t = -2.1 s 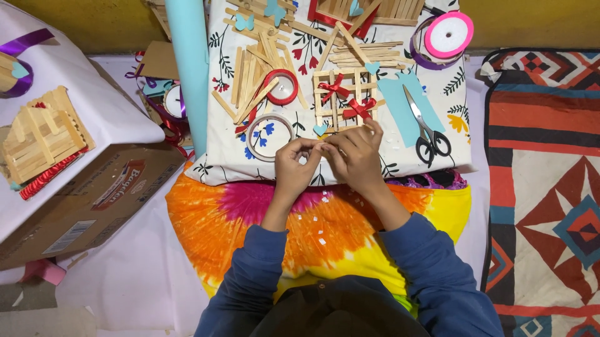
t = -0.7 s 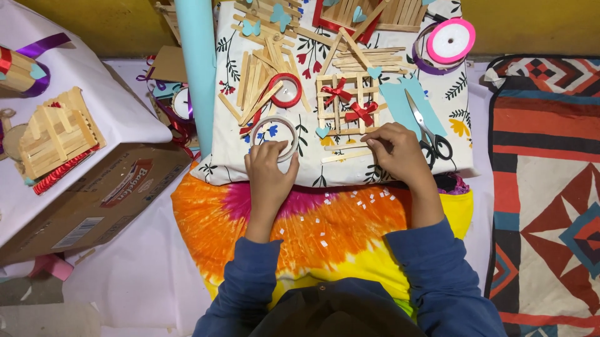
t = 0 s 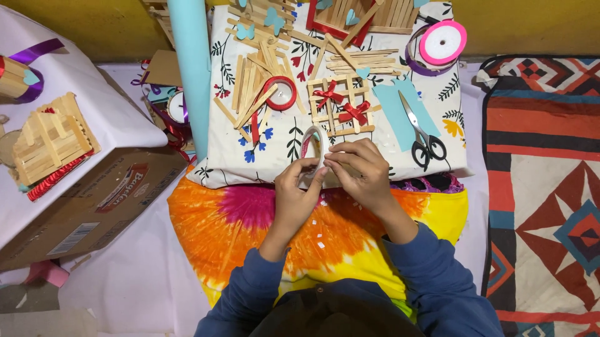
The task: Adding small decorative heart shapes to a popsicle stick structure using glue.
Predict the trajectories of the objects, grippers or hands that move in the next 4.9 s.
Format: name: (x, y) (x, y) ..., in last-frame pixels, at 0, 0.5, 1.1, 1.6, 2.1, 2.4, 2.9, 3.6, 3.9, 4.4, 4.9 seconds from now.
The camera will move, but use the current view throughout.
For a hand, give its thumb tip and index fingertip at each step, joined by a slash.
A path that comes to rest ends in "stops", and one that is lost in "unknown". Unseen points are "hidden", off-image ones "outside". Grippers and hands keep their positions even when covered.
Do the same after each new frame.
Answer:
white tape roll: (313, 150) (307, 148) (304, 150) (303, 149) (299, 151) (298, 151) (300, 151) (300, 151) (287, 142) (261, 137) (258, 140)
black-handled scissors: (420, 133) (420, 133) (422, 135) (414, 135) (352, 155) (345, 155) (341, 153) (340, 151) (352, 134) (433, 131) (436, 138)
left hand: (326, 171)/(320, 162) (322, 168)/(316, 147) (305, 163)/(304, 146) (305, 162)/(301, 143) (302, 163)/(297, 141) (302, 163)/(299, 140) (304, 164)/(301, 145) (307, 168)/(303, 151) (290, 162)/(277, 144) (283, 154)/(281, 136) (331, 189)/(351, 162)
right hand: (326, 159)/(327, 157) (322, 160)/(322, 156) (431, 156)/(439, 153) (426, 160)/(437, 144) (371, 173)/(383, 155) (365, 173)/(376, 151) (360, 169)/(369, 149) (371, 161)/(366, 143) (376, 147)/(378, 130) (436, 152)/(450, 149) (370, 168)/(370, 156)

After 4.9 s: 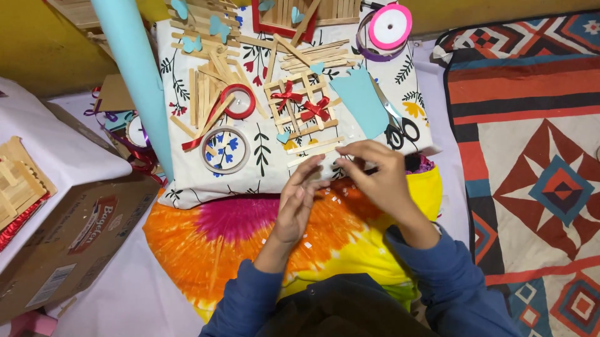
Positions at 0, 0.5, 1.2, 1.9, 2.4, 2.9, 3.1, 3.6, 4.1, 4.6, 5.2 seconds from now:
single popsicle stick: (313, 145) (313, 145) (316, 141) (310, 124) (307, 116) (308, 120) (312, 103) (315, 101) (313, 101) (311, 102) (308, 109)
left hand: (303, 190)/(320, 158) (321, 202)/(331, 167) (293, 163)/(291, 162) (300, 135)/(299, 132) (307, 120)/(311, 114) (299, 124)/(299, 122) (285, 115)/(291, 119) (286, 112)/(294, 113) (289, 114)/(296, 114) stops
right hand: (339, 162)/(336, 150) (335, 173)/(335, 171) (347, 142)/(341, 124) (332, 122)/(321, 87) (310, 110)/(328, 74) (316, 121)/(311, 91) (344, 78)/(345, 74) (292, 112)/(293, 112) (295, 112)/(296, 111) (294, 113)/(296, 113) (291, 116)/(292, 103)

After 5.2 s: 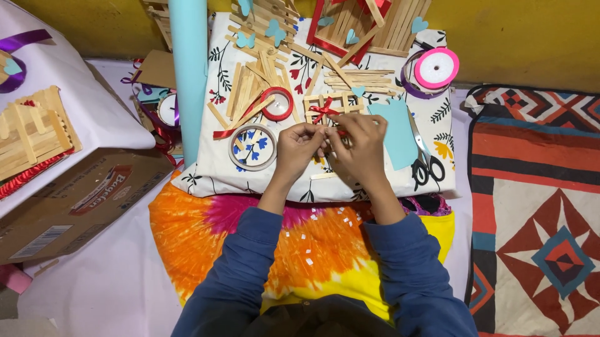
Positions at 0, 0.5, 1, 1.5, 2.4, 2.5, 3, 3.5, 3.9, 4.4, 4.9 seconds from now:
single popsicle stick: (343, 126) (329, 127) (327, 128) (310, 115) (304, 126) stops
left hand: (324, 130)/(326, 129) (314, 120)/(316, 128) (294, 115)/(299, 127) (325, 129)/(325, 128) (324, 128)/(325, 134) stops
right hand: (326, 129)/(330, 118) (333, 129)/(328, 123) (350, 135)/(345, 128) (334, 131)/(331, 124) (330, 133)/(332, 127) (330, 133)/(329, 128) (331, 136)/(332, 129) stops

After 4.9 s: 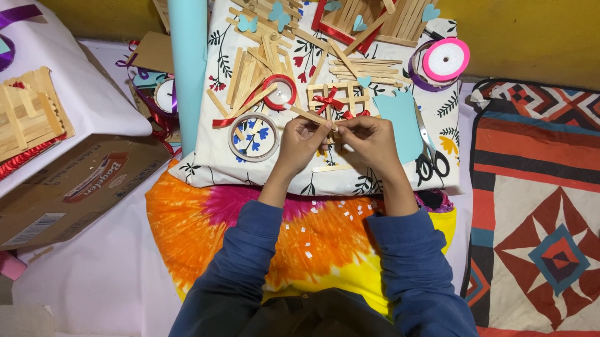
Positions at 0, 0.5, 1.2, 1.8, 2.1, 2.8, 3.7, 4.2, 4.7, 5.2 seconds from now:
single popsicle stick: (309, 115) (309, 115) (309, 114) (310, 117) (307, 115) (307, 115) (311, 112) (335, 121) (333, 148) (320, 160)
left hand: (331, 122)/(329, 127) (330, 123)/(328, 128) (330, 121)/(328, 126) (330, 122)/(329, 127) (329, 119)/(328, 125) (329, 119)/(328, 124) (327, 116)/(328, 124) (344, 135)/(343, 142) (332, 126)/(331, 129) (339, 143)/(339, 145)
right hand: (336, 131)/(335, 125) (334, 131)/(335, 124) (336, 132)/(334, 124) (341, 127)/(338, 118) (337, 125)/(340, 121) (338, 127)/(343, 125) (396, 111)/(391, 105) (338, 123)/(332, 120) (333, 148)/(330, 146) (341, 129)/(338, 133)

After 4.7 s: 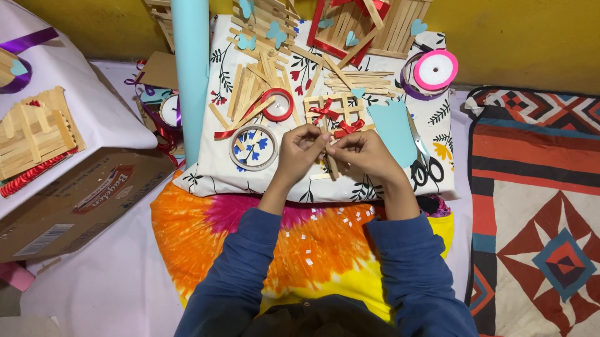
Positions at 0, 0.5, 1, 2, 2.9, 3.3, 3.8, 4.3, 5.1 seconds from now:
single popsicle stick: (330, 155) (317, 167) (317, 159) (318, 162) (318, 162) (317, 162) (316, 157) (315, 139) (393, 108)
left hand: (329, 134)/(328, 137) (336, 150)/(336, 152) (333, 143)/(330, 143) (333, 145)/(331, 146) (331, 140)/(330, 139) (333, 141)/(331, 140) (327, 135)/(326, 133) (309, 122)/(311, 125) (316, 118)/(306, 107)
right hand: (330, 155)/(327, 153) (337, 136)/(334, 140) (339, 133)/(337, 126) (333, 140)/(337, 131) (337, 135)/(339, 130) (335, 133)/(338, 134) (366, 124)/(367, 126) (322, 146)/(314, 142) (375, 113)/(375, 109)

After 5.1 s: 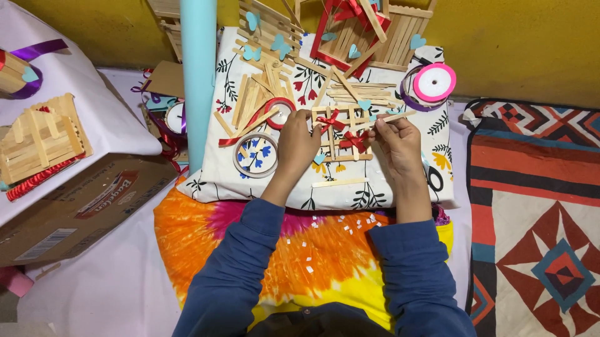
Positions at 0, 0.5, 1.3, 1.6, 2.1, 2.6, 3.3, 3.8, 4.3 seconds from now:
single popsicle stick: (394, 118) (383, 121) (365, 114) (364, 114) (362, 115) (360, 116) (359, 118) (362, 121) (364, 122)
popsicle stick lattice house with red bows: (340, 126) (346, 135) (342, 155) (342, 156) (346, 159) (345, 162) (344, 164) stops
left hand: (318, 127)/(309, 116) (320, 124)/(324, 109) (324, 131)/(332, 125) (330, 127)/(335, 125) (330, 134)/(336, 126) (329, 133)/(337, 127) (330, 134)/(337, 131) (334, 136)/(337, 130) (338, 138)/(337, 137)
right hand: (377, 123)/(376, 119) (380, 122)/(390, 110) (365, 112)/(378, 106) (364, 113)/(376, 105) (393, 101)/(394, 95) (389, 99)/(391, 90) (388, 102)/(390, 97) (393, 108)/(393, 104) (398, 103)/(397, 99)

